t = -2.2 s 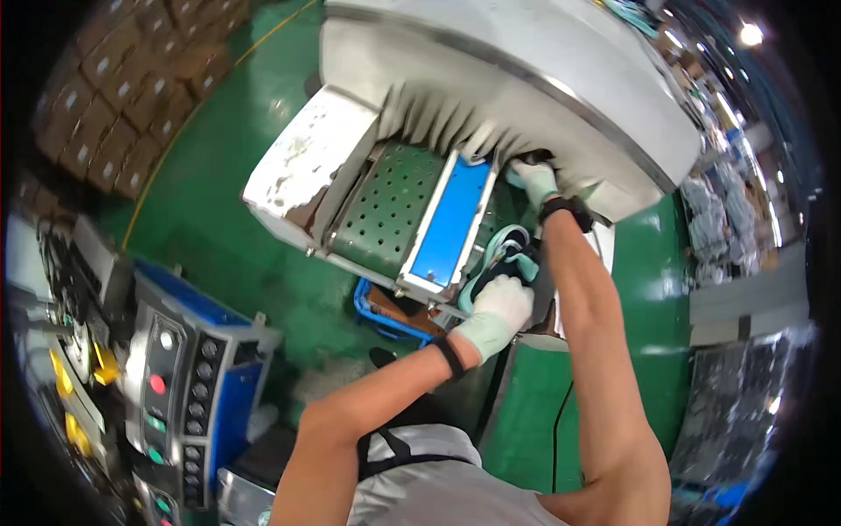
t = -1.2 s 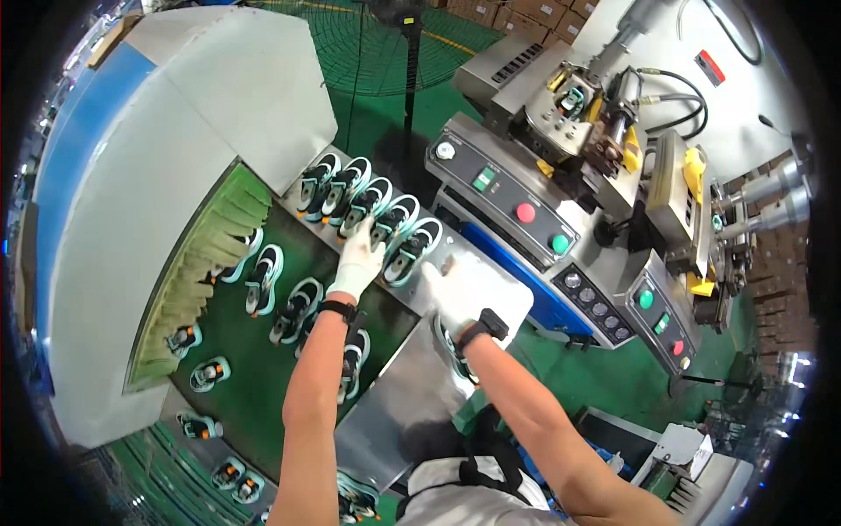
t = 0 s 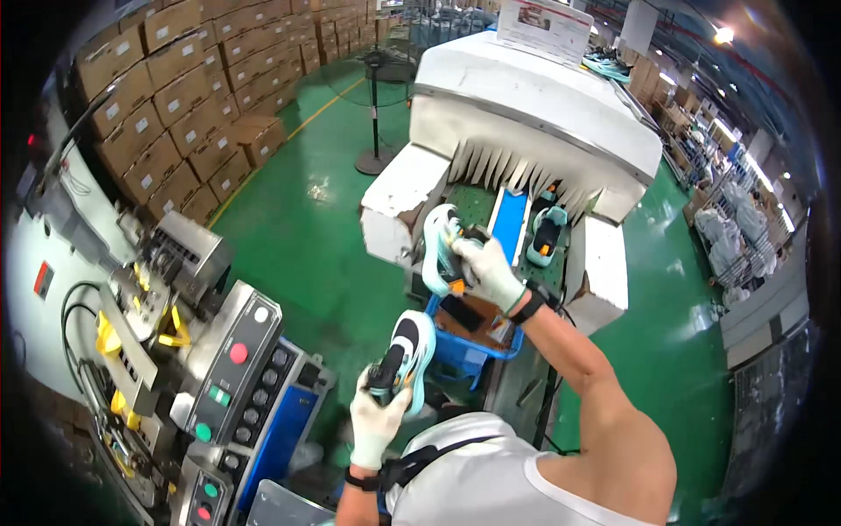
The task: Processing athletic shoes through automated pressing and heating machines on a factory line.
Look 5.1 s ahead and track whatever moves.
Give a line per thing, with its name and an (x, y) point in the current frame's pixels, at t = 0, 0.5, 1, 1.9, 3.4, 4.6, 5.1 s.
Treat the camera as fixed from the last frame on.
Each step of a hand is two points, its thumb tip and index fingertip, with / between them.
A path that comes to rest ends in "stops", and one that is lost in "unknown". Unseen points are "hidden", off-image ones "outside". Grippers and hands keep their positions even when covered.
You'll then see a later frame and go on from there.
black and mint sneaker: (405, 359) (473, 180) hidden hidden (464, 178) stops
black and mint sneaker: (444, 250) (516, 168) hidden hidden hidden hidden hidden
black and mint sneaker: outside outside outside outside (533, 258) (545, 228) (530, 232)
black and mint sneaker: outside outside outside outside (543, 230) (544, 223) (532, 219)
left hand: (404, 393)/(379, 370) (484, 200)/(470, 177) (361, 499)/(343, 509) outside (514, 323)/(497, 290) (544, 300)/(536, 263) (556, 291)/(538, 253)
right hand: (451, 255)/(454, 250) (497, 155)/(491, 163) (355, 277)/(346, 244) outside (534, 242)/(548, 234) (550, 193)/(554, 193) (541, 213)/(545, 208)

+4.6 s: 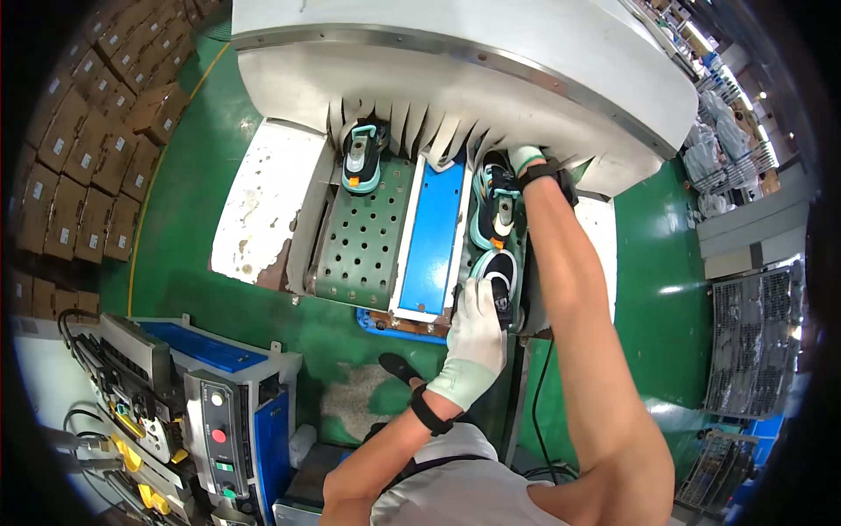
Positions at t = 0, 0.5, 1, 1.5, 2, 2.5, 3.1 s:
black and mint sneaker: (495, 283) (469, 293) hidden hidden hidden hidden (480, 309)
black and mint sneaker: (495, 204) (476, 200) hidden hidden hidden hidden (483, 246)
black and mint sneaker: outside outside outside outside outside outside (295, 452)
black and mint sneaker: outside outside outside outside outside outside (294, 403)
left hand: (498, 325)/(484, 279) (515, 323)/(487, 272) (318, 483)/(314, 473) outside outside outside (311, 473)/(274, 456)
right hand: (502, 126)/(507, 122) (490, 165)/(496, 155) (266, 432)/(253, 406) outside/(313, 515) outside outside (324, 332)/(337, 288)

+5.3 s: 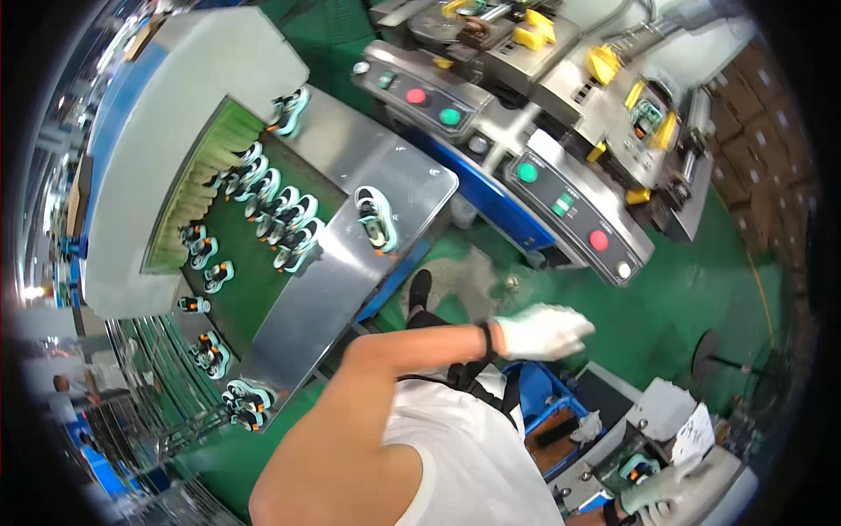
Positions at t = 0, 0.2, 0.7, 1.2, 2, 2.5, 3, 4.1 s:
black and mint sneaker: (300, 245) (300, 245) (299, 214) (305, 174) (576, 113) outside (504, 30) outside
black and mint sneaker: (506, 10) (506, 10) (506, 10) (506, 10) (490, 17) (379, 37) (337, 262) (363, 241)
black and mint sneaker: (376, 218) (376, 218) (376, 218) (376, 218) (376, 218) (376, 218) (376, 218) (403, 217)
left hand: (577, 354)/(584, 339) (343, 221)/(338, 210) (311, 230)/(301, 216) (296, 168)/(313, 164) (495, 19)/(488, 5) (373, 53)/(358, 32) (347, 265)/(324, 267) (376, 270)/(352, 242)
right hand: (691, 463)/(703, 468) (598, 312)/(611, 306) (480, 246)/(496, 239) (355, 165)/(339, 180) (585, 148)/(578, 143) outside (501, 30)/(504, 31) (401, 241)/(424, 216)

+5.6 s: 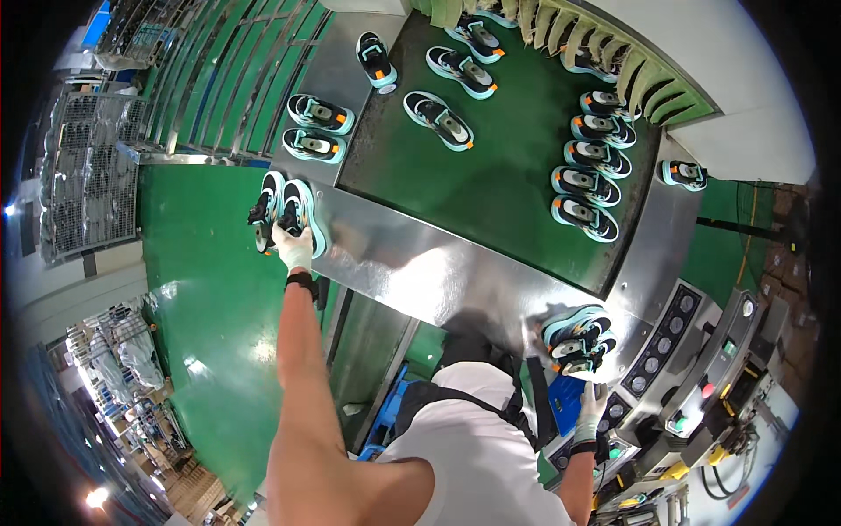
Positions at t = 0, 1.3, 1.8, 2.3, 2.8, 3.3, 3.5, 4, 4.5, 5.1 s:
black and mint sneaker: (314, 146) (314, 146) (280, 157) (369, 212) (568, 308) hidden hidden hidden hidden hidden
black and mint sneaker: (439, 120) (439, 120) (439, 120) (439, 120) (439, 120) (434, 125) (464, 144) (663, 421) outside outside
left hand: (308, 227)/(277, 220) (432, 172)/(432, 150) (284, 137)/(262, 153) (356, 225)/(334, 204) (551, 332)/(563, 302) (430, 119)/(426, 109) (455, 128)/(451, 123) (620, 438)/(625, 442) (631, 512)/(644, 509) (650, 484)/(649, 477)
right hand: (590, 383)/(602, 379) (567, 364)/(583, 359) (562, 364)/(576, 362) (563, 351)/(581, 353) (568, 352)/(579, 349) (558, 408)/(567, 406) (565, 412)/(574, 408) (613, 425)/(637, 423) outside/(567, 524) outside/(559, 525)

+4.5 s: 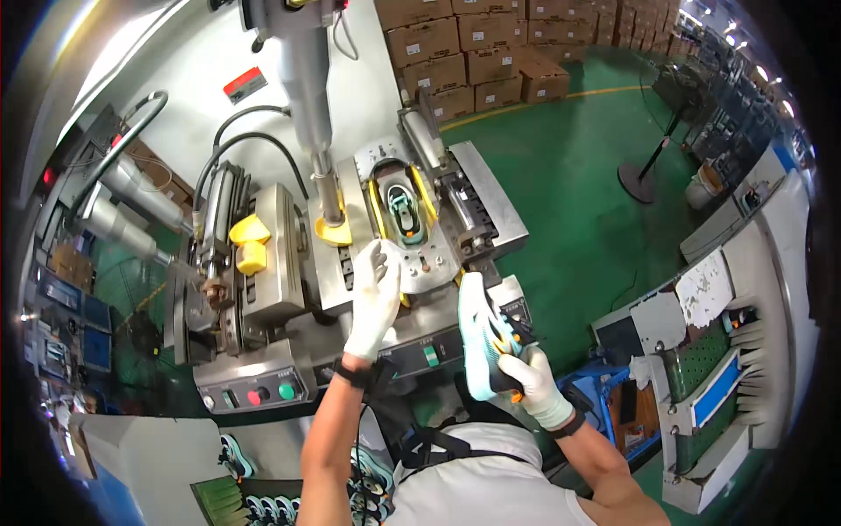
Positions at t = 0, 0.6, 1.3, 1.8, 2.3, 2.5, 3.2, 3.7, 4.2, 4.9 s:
black and mint sneaker: (361, 486) (361, 486) (361, 486) (361, 486) (361, 486) (361, 486) hidden hidden hidden (353, 430)
black and mint sneaker: (373, 457) (373, 457) (373, 457) (373, 457) (370, 454) (365, 460) (355, 468) (698, 369) (726, 340) hidden
black and mint sneaker: (486, 337) (508, 310) (416, 194) (425, 170) stops
black and mint sneaker: (403, 212) (400, 217) (352, 442) (348, 440) (345, 439) (341, 444) (384, 463) (724, 428) (740, 395) hidden
left hand: (396, 266)/(377, 243) (382, 219)/(383, 223) (362, 458)/(341, 456) (378, 477)/(362, 470) (392, 462)/(363, 458) (390, 472)/(362, 467) (377, 491)/(361, 482) (673, 400)/(683, 358) (680, 388)/(691, 359) (380, 498)/(364, 503)
right hand: (503, 358)/(494, 345) (522, 337)/(515, 321) (408, 198)/(414, 202) (410, 381)/(382, 352) (365, 438)/(362, 415) (369, 447)/(364, 423) (394, 479)/(400, 444) (702, 435)/(719, 431) (730, 386)/(745, 380) (364, 442)/(361, 418)

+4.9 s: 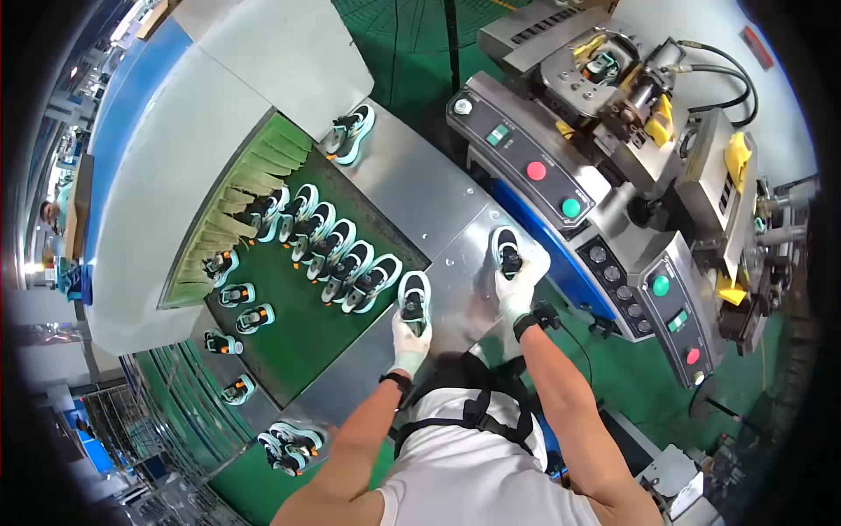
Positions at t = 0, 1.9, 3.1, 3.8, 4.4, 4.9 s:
black and mint sneaker: (602, 66) (602, 66) (602, 66) (599, 63) (457, 231) (464, 241)
black and mint sneaker: (372, 283) (399, 270) (626, 196) (730, 216) (619, 76) (661, 67)
left hand: (431, 322)/(406, 306) (437, 256)/(430, 247) (577, 159)/(591, 122) (601, 60)/(593, 40) (454, 245)/(444, 225) (475, 258)/(462, 238)
right hand: (499, 276)/(522, 258) (599, 372)/(609, 358) (639, 229)/(605, 203) (706, 270)/(693, 246) (611, 72)/(618, 79) (649, 60)/(649, 65)

